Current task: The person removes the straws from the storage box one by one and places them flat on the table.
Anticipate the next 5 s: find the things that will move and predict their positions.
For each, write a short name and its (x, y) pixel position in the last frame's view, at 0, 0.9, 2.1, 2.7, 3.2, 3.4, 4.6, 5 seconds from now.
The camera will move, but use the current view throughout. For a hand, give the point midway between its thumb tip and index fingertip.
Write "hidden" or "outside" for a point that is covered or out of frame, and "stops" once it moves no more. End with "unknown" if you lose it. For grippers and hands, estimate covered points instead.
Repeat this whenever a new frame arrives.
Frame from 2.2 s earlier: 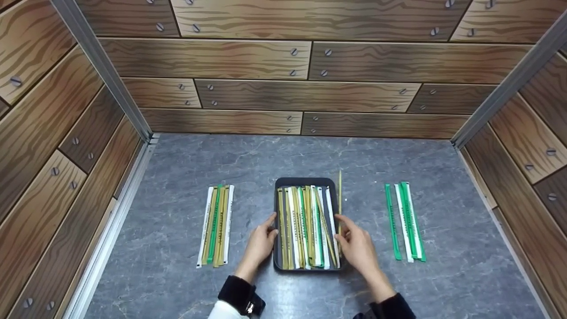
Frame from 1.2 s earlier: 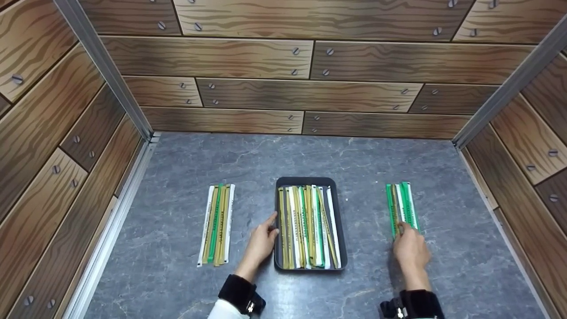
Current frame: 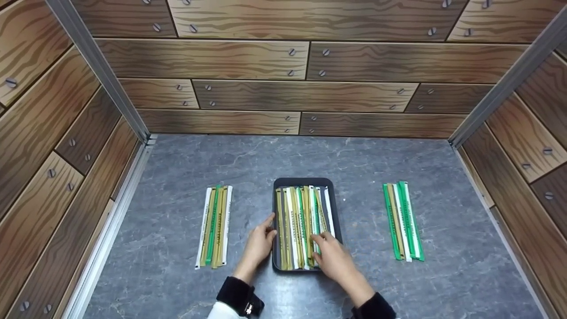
white wrapped straw: (317, 224) (315, 222) (351, 198) (394, 208) (399, 219) stops
right hand: (318, 246) (320, 247) (364, 229) (405, 235) (409, 236) (385, 230) (326, 246) (327, 245)

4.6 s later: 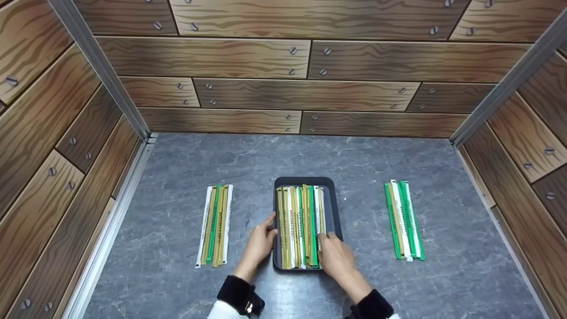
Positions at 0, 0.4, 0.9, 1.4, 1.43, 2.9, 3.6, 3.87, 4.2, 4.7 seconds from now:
gold wrapped straw: (320, 224) (320, 224) (322, 223) (339, 207) (343, 204) (405, 221) stops
right hand: (326, 245) (328, 244) (332, 242) (351, 234) (355, 233) (392, 230) (334, 238) (328, 241) stops

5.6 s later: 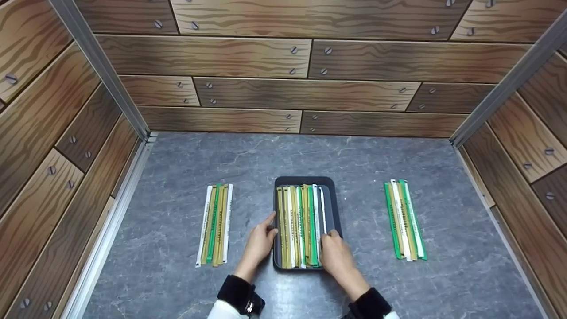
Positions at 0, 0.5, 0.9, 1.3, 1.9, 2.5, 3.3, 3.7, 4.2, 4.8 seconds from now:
white wrapped straw: (323, 224) (317, 218) (334, 199) (373, 206) (403, 218) (396, 219) stops
right hand: (332, 248) (330, 239) (350, 227) (385, 230) (414, 235) (405, 229) (326, 240) (323, 243) (324, 244) (333, 238)

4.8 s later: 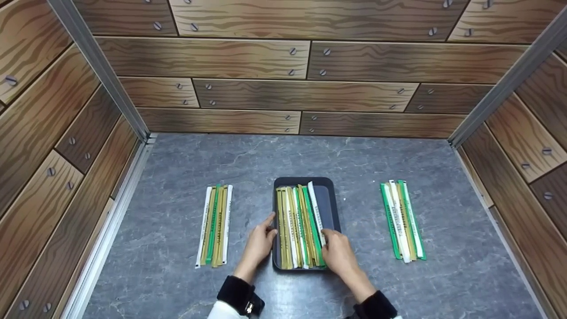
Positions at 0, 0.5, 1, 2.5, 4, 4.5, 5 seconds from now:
white wrapped straw: (317, 217) (360, 199) (412, 209) (420, 223) stops
green wrapped straw: (314, 227) (314, 227) (314, 227) (314, 227) (312, 221) (316, 213) (326, 211)
right hand: (332, 239) (374, 228) (424, 236) (330, 244) (329, 243) (332, 237) (342, 238)

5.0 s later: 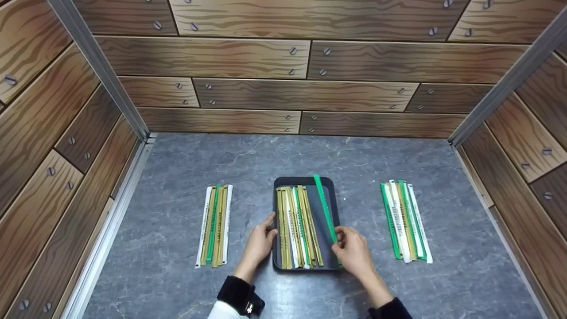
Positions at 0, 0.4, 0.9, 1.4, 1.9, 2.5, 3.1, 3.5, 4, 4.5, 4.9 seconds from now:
green wrapped straw: (326, 211) (365, 210) (388, 215) (385, 223) stops
gold wrapped straw: (313, 226) (313, 226) (313, 226) (313, 226) (313, 226) (311, 224) (312, 220) (315, 218) (334, 216) (366, 210) (387, 217)
right hand: (343, 238) (376, 233) (399, 238) (390, 236) (340, 234) (320, 240) (324, 239) (327, 238) (345, 231) (377, 231) (395, 235)

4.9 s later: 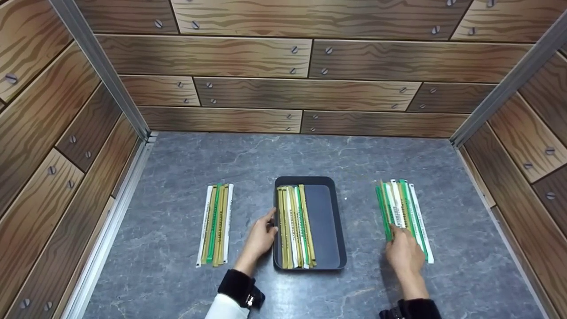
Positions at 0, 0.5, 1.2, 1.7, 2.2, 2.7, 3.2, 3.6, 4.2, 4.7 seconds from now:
green wrapped straw: (302, 227) (302, 227) (302, 227) (302, 227) (302, 227) (302, 227) (302, 227) (310, 222) (309, 219) (352, 201)
right hand: (397, 235) (399, 231) (336, 232) (312, 245) (321, 245) (327, 241) (325, 239) (323, 243) (326, 240) (364, 230)

